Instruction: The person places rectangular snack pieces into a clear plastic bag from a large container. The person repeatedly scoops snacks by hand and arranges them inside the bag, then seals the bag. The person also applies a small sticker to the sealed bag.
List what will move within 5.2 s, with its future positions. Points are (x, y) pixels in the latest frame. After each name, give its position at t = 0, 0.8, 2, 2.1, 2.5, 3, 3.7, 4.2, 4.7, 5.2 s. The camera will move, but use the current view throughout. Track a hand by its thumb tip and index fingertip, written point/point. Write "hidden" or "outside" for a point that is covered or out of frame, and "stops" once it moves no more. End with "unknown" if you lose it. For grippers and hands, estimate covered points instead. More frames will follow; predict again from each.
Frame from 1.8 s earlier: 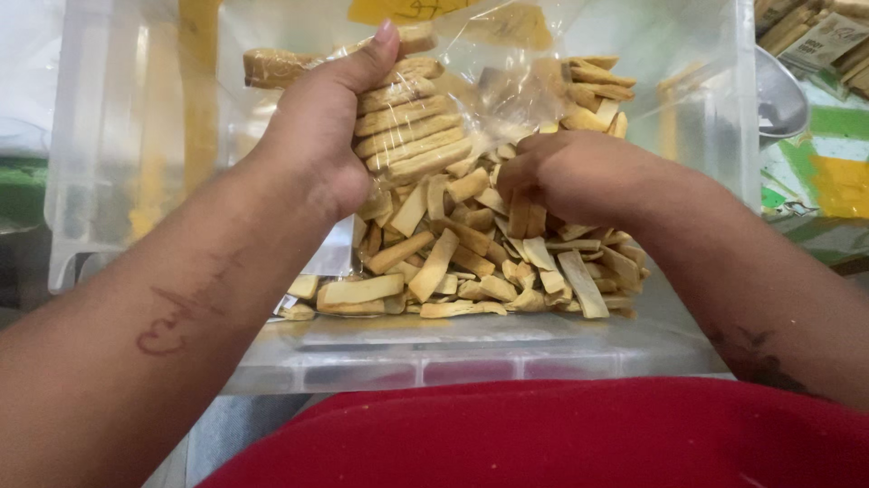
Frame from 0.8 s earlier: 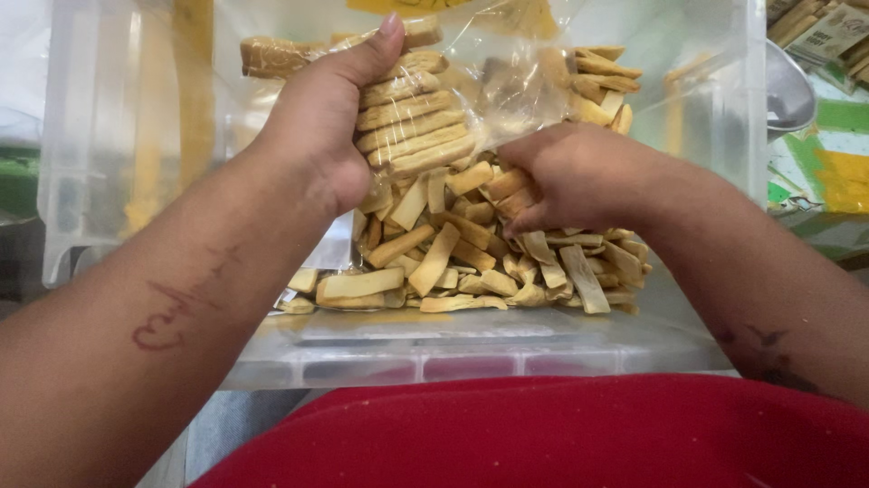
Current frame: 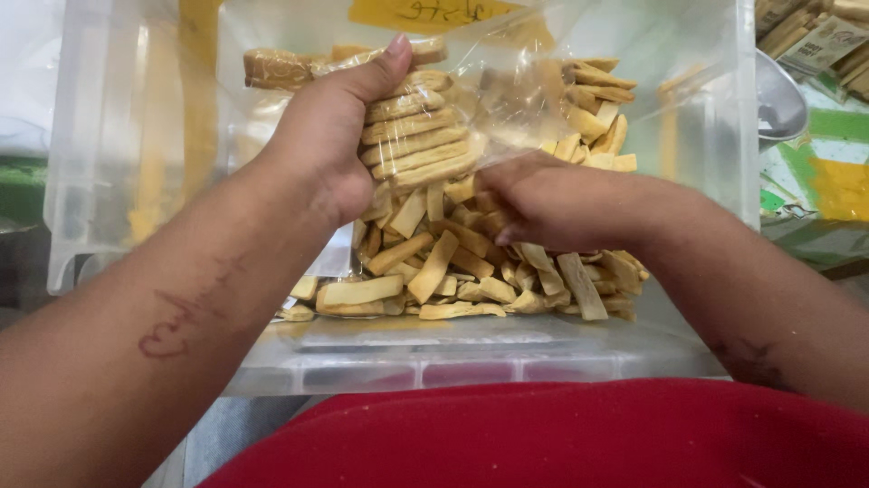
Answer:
clear plastic bag of stacked snack sticks: (441, 117) (440, 111) (432, 88) (435, 90) (480, 127) (484, 141) (475, 139) (475, 153) (477, 163) (488, 153)
single rectangular snack stick: hidden (586, 76) (602, 12) (591, 15) (518, 69) (506, 95) (495, 98) (495, 111) (491, 129) hidden
left hand: (401, 40)/(421, 65) (392, 40)/(417, 60) (370, 24)/(405, 46) (376, 20)/(411, 46) (438, 39)/(467, 80) (477, 83)/(464, 104) (463, 83)/(468, 88) (493, 99)/(498, 88) (495, 122)/(504, 116) (492, 108)/(499, 128)
right hand: (494, 242)/(510, 218) (601, 83)/(613, 64) (642, 4)/outside (637, 14)/(644, 4) (550, 93)/(559, 68) (533, 107)/(537, 96) (545, 96)/(553, 94) (528, 114)/(508, 39) (520, 136)/(498, 79) (512, 115)/(502, 82)

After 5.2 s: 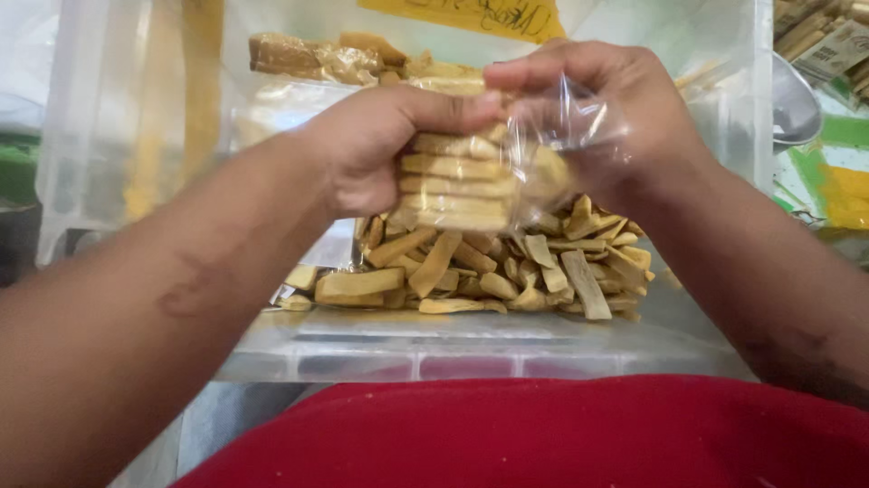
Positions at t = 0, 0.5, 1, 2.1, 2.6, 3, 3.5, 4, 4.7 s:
clear plastic bag of stacked snack sticks: (486, 152) (538, 116) (541, 138) (530, 157) (531, 152) (536, 135) (572, 97) (496, 88) (481, 46)
small white sticker with yellow logo: hidden hidden hidden hidden (314, 234) (283, 218) (541, 33) (521, 50) outside
left hand: (490, 107)/(497, 127) (436, 132)/(406, 144) (310, 255)/(291, 254) (284, 269)/(289, 251) (314, 232)/(328, 220) (283, 216)/(292, 201) (512, 48)/(514, 48) (511, 47)/(504, 47) (446, 41)/(449, 65)
right hand: (510, 114)/(500, 81) (585, 39)/(571, 52) (586, 40)/(569, 74) (551, 65)/(547, 92) (556, 68)/(550, 84) (606, 33)/(589, 59) outside/(652, 20) (553, 59)/(571, 65) outside

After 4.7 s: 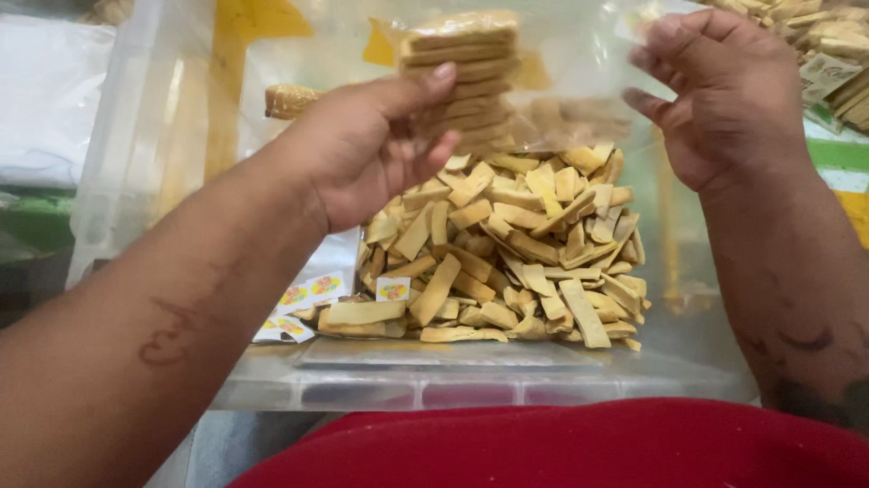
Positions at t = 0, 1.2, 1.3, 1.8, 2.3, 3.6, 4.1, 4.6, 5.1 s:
clear plastic bag of stacked snack sticks: (478, 81) (496, 109) (496, 108) (491, 104) (497, 104) (484, 183) hidden hidden hidden
small white sticker with yellow logo: (644, 20) (537, 102) (530, 110) (519, 122) (542, 79) hidden hidden hidden hidden
clear plastic bag: hidden hidden hidden hidden hidden hidden hidden (428, 162) (483, 97)
left hand: (444, 78)/(447, 98) (442, 52)/(435, 122) (440, 52)/(430, 120) (435, 52)/(427, 112) (446, 58)/(439, 107) (493, 154)/(491, 91) (347, 205)/(339, 184) (428, 116)/(389, 125) (494, 98)/(438, 24)
right hand: (660, 27)/(670, 36) (570, 98)/(564, 86) (561, 96)/(558, 93) (542, 119)/(537, 100) (562, 81)/(564, 86) (526, 162)/(518, 156) (582, 42)/(566, 25) (531, 110)/(506, 53) (550, 97)/(542, 67)

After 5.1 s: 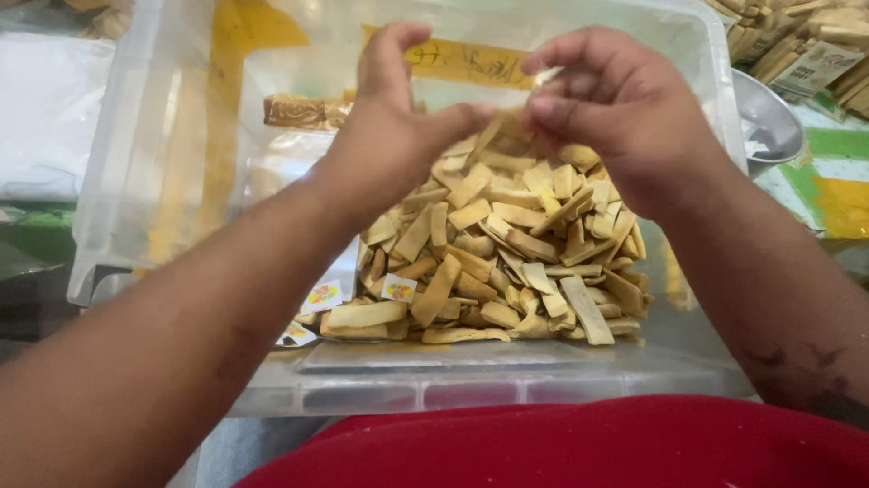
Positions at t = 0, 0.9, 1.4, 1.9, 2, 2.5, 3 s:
clear plastic bag: (475, 102) (514, 126) (521, 150) (484, 231) (477, 239) (577, 241) (513, 89)
left hand: (486, 102)/(430, 32) (473, 151)/(486, 151) (488, 35)/(504, 52) (518, 133)/(511, 112) (519, 115)/(512, 125) (511, 59)/(527, 94) (366, 33)/(450, 76)
right hand: (540, 100)/(531, 71) (538, 92)/(580, 18) (529, 116)/(548, 142) (540, 106)/(518, 149) (538, 101)/(522, 139) (648, 32)/(572, 91) (489, 181)/(483, 70)

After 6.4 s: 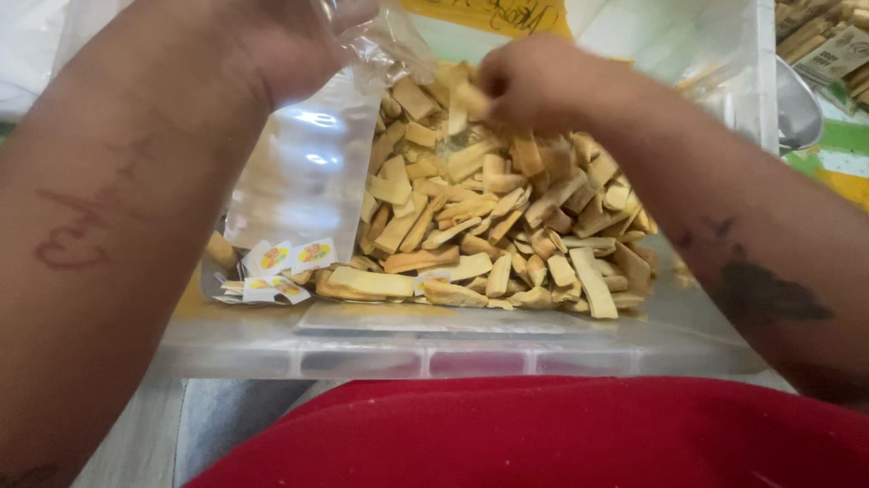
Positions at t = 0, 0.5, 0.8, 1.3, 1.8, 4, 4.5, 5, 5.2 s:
clear plastic bag: hidden hidden hidden (388, 65) hidden hidden (409, 89) (406, 83) (394, 66)
right hand: (492, 125)/(496, 104) (554, 88)/(553, 64) (527, 104)/(514, 110) (512, 175)/(517, 171) (560, 201)/(555, 185) (499, 171)/(508, 178) (491, 167)/(499, 164) (499, 168)/(507, 181) (499, 177)/(492, 182)

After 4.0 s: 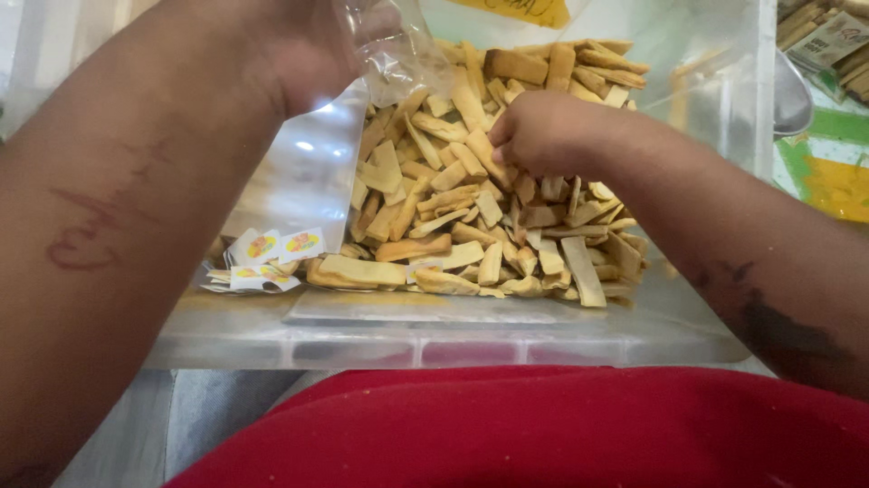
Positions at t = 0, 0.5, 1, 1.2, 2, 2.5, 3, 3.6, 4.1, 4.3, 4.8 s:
clear plastic bag: hidden (406, 72) (403, 65) (391, 48) (373, 59) (367, 62) (351, 26) (378, 35) (386, 32) (412, 27) (471, 41)
small bunch of rectangular snack sticks: hidden hidden hidden hidden (503, 72) (476, 97) (486, 65) (461, 67) (440, 80) (436, 54) (416, 12)
right hand: (497, 158)/(506, 165) (489, 153)/(497, 151) (497, 155)/(505, 168) (497, 164)/(489, 169) (501, 82)/(499, 74) (462, 111)/(478, 125) (487, 89)/(488, 72) (462, 85)/(453, 52) (432, 110)/(435, 35) (438, 90)/(460, 19) (467, 72)/(458, 28)

